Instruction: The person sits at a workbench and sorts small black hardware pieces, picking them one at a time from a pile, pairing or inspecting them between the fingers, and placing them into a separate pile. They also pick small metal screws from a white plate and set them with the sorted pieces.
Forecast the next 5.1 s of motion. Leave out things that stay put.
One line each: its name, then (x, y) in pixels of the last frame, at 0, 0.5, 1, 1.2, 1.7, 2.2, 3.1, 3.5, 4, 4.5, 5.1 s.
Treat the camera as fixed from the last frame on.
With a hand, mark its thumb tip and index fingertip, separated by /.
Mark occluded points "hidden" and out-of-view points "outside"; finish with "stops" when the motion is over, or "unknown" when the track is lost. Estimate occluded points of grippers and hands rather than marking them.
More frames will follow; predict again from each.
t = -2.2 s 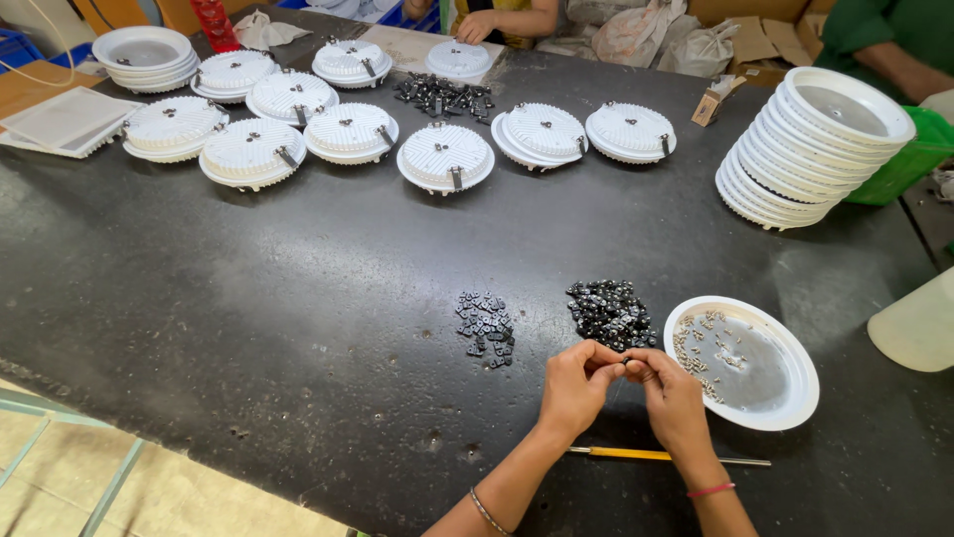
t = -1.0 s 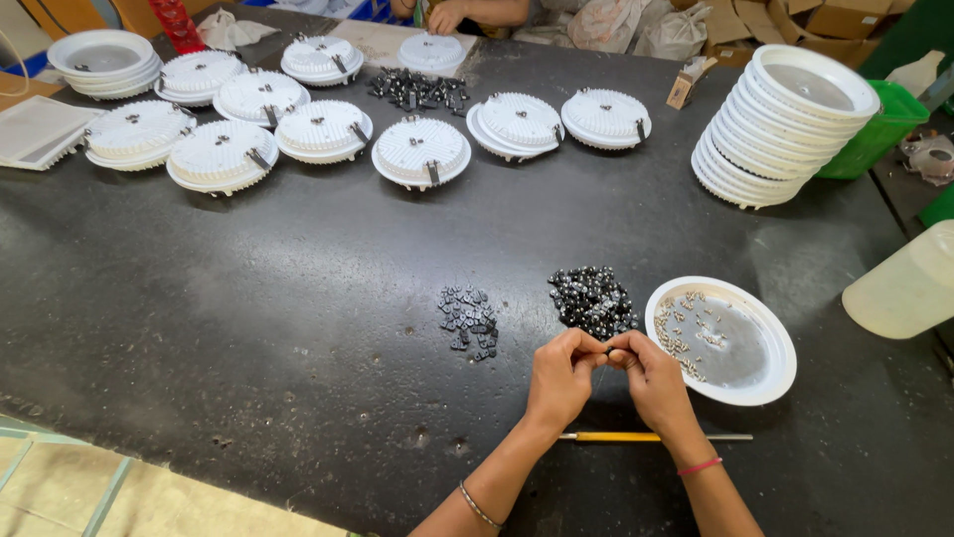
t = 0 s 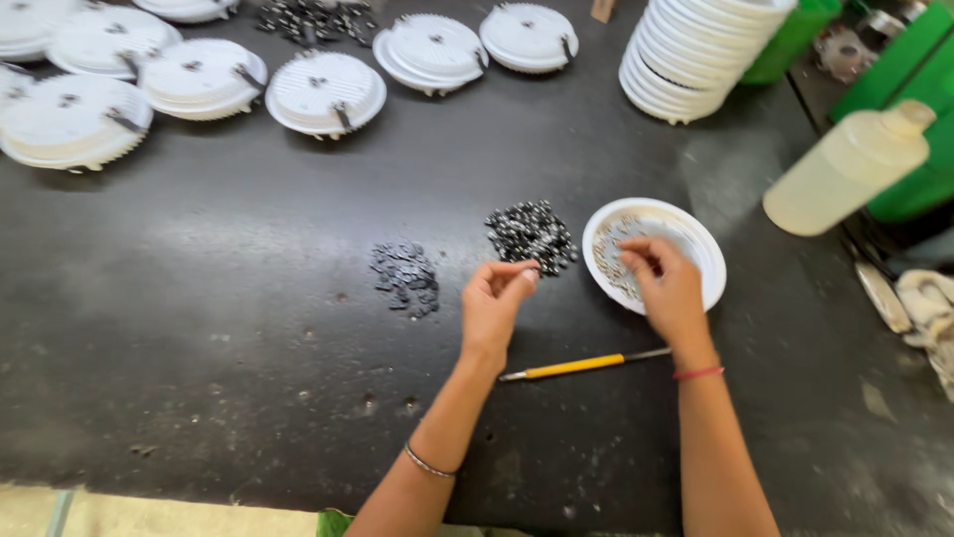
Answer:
small black plastic clip: (535, 270) (534, 278) (537, 274) (533, 273) (544, 274) (545, 279) (547, 288) hidden hidden hidden hidden
left hand: (529, 274)/(524, 269) (534, 282)/(537, 269) (536, 282)/(538, 264) (536, 279)/(530, 272) (540, 281)/(537, 275) (535, 285)/(537, 279) (543, 295)/(540, 291) (494, 265)/(490, 260) (394, 259)/(389, 256) (430, 277)/(422, 270) (453, 260)/(446, 252)
right hand: (624, 257)/(624, 248) (646, 282)/(645, 270) (641, 281)/(642, 279) (624, 259)/(630, 257) (553, 277)/(562, 275) (552, 281)/(563, 278) (554, 290)/(551, 284) (556, 280)/(552, 271) (588, 263)/(584, 255) (640, 245)/(636, 238) (634, 273)/(633, 263)

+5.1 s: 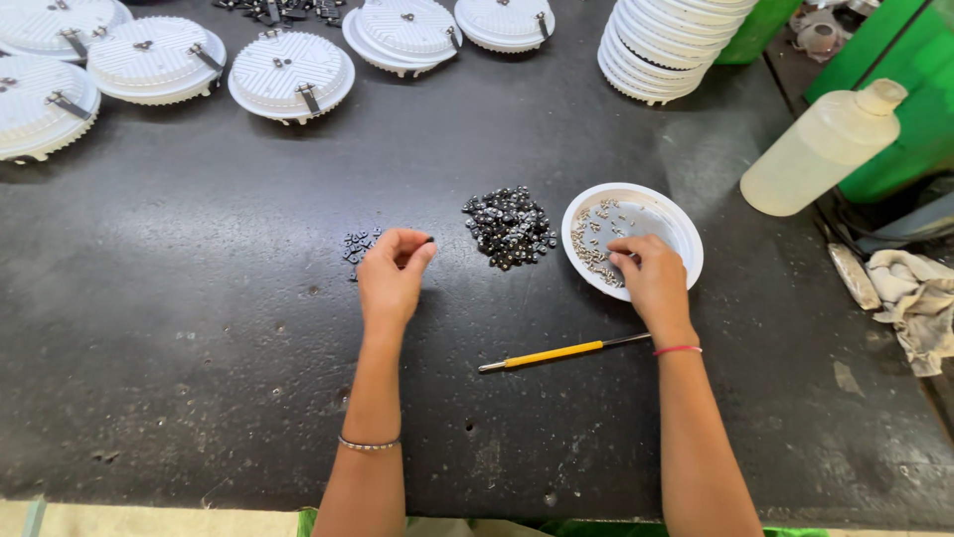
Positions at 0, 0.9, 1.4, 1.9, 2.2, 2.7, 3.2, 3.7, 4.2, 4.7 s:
small black plastic clip: (429, 240) (503, 262) (517, 268) (518, 272) (517, 274) (517, 275) (515, 257) (496, 247) (486, 240) (479, 244)
left hand: (429, 248)/(422, 240) (498, 269)/(497, 255) (512, 274)/(507, 266) (511, 278)/(510, 270) (506, 276)/(509, 269) (506, 277)/(511, 270) (504, 263)/(500, 254) (493, 253)/(500, 241) (483, 246)/(493, 240) (479, 248)/(485, 243)
right hand: (613, 257)/(612, 247) (575, 249)/(570, 241) (529, 273)/(530, 266) (527, 276)/(529, 268) (527, 278)/(522, 266) (526, 277)/(524, 271) (578, 255)/(576, 243) (595, 269)/(598, 261) (587, 250)/(591, 247) (552, 258)/(550, 251)

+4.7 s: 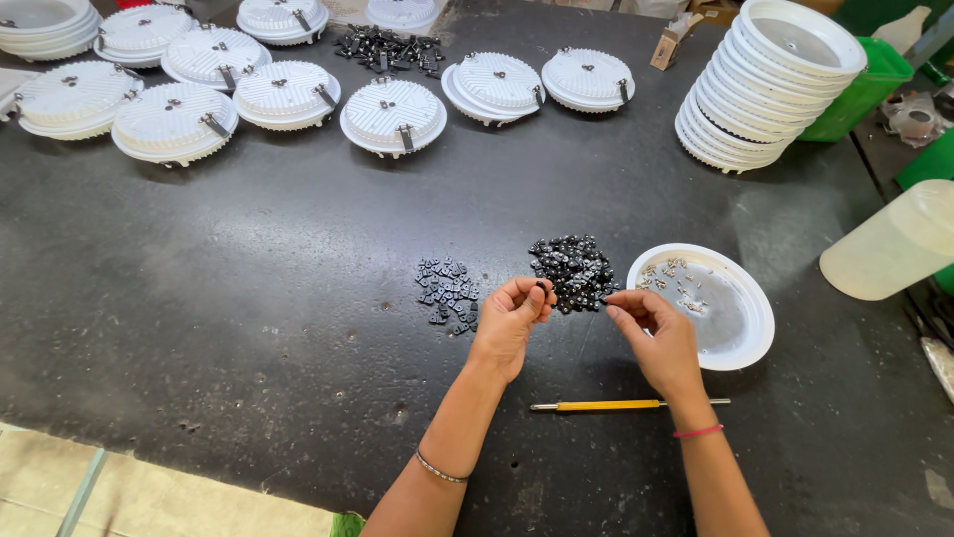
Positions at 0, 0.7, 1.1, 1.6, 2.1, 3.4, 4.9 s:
small black plastic clip: (541, 286) (579, 305) (588, 311) (590, 312) (591, 322) hidden hidden
left hand: (541, 290)/(547, 286) (573, 310)/(573, 304) (579, 314)/(582, 310) (585, 318)/(583, 316) (586, 329)/(583, 323) (403, 270)/(401, 256) (538, 289)/(526, 285)
right hand: (613, 310)/(611, 303) (609, 309)/(609, 307) (600, 313)/(604, 307) (599, 315)/(602, 308) (598, 326)/(595, 321) (717, 313)/(725, 295) (655, 320)/(644, 299)

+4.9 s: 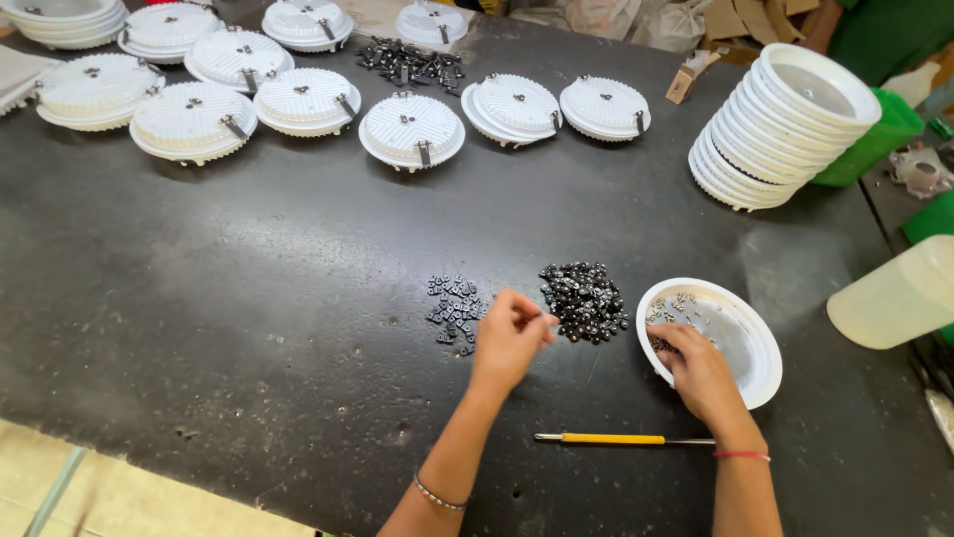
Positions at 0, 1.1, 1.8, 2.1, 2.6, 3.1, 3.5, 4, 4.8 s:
small black plastic clip: (553, 325) (571, 335) (579, 328) (586, 334) (590, 337) (590, 344) (582, 334) (580, 334) (575, 321)
left hand: (547, 315)/(534, 311) (569, 335)/(564, 327) (573, 331)/(575, 320) (578, 337)/(577, 331) (585, 343)/(584, 337) (580, 348)/(584, 341) (577, 340)/(575, 332) (574, 336)/(571, 327) (570, 328)/(575, 312)
right hand: (661, 354)/(650, 332) (669, 325)/(674, 320) (612, 332)/(613, 321) (606, 336)/(606, 329) (599, 339)/(602, 334) (598, 345)/(595, 338) (677, 336)/(681, 326) (674, 350)/(680, 351) (618, 329)/(613, 318)

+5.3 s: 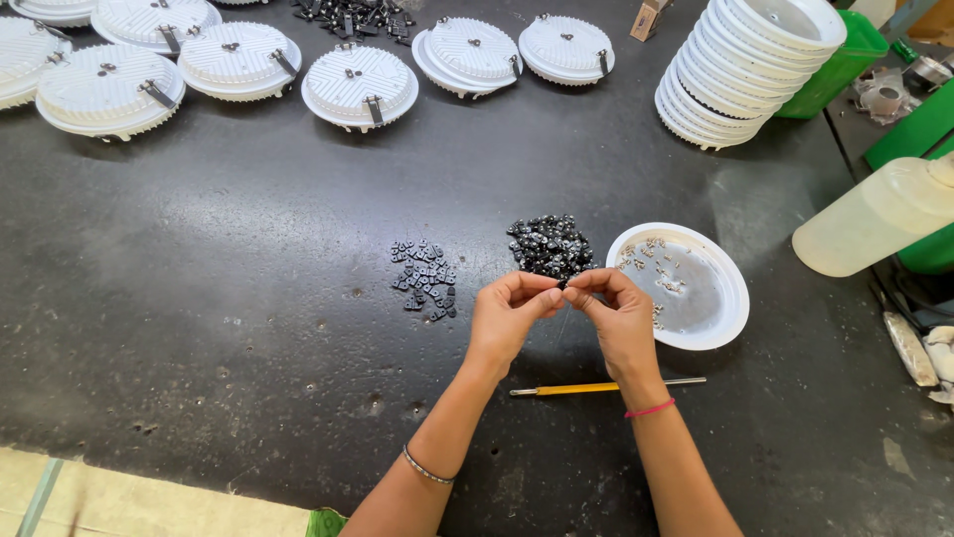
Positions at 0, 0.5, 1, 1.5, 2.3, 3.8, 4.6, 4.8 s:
left hand: (555, 292)/(554, 284) (556, 301)/(557, 291) (555, 305)/(554, 298) (411, 254)/(404, 246) (402, 283)/(390, 270) (546, 305)/(545, 288) (554, 293)/(556, 287) (555, 295)/(556, 288)
right hand: (570, 291)/(575, 284) (571, 298)/(573, 285) (565, 302)/(564, 295) (579, 282)/(581, 267) (664, 261)/(663, 253) (633, 296)/(634, 291) (570, 293)/(578, 272) (571, 295)/(578, 276)

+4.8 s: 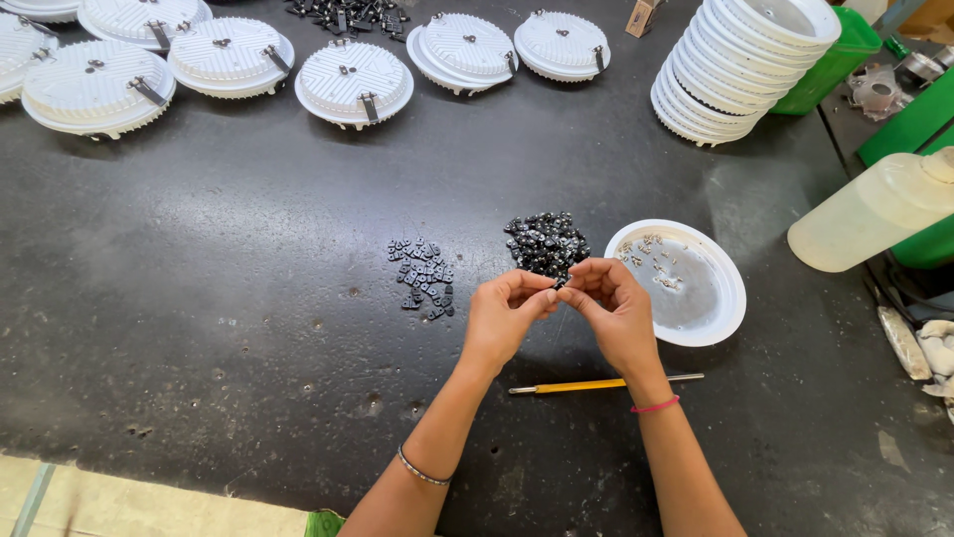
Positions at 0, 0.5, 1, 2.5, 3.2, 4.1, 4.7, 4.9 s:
small black plastic clip: (559, 285) (562, 290) (563, 286) (547, 279) (558, 282) (566, 287) (551, 327) hidden
left hand: (552, 292)/(552, 285) (551, 296)/(555, 287) (553, 294)/(551, 285) (541, 289)/(543, 271) (555, 286)/(552, 279) (558, 298)/(557, 289) (531, 312)/(526, 299) (475, 272)/(468, 265)
right hand: (567, 292)/(575, 273) (570, 294)/(569, 283) (582, 286)/(580, 278) (617, 271)/(621, 268) (572, 285)/(575, 279) (574, 292)/(573, 278) (557, 319)/(555, 314) (573, 285)/(572, 275)

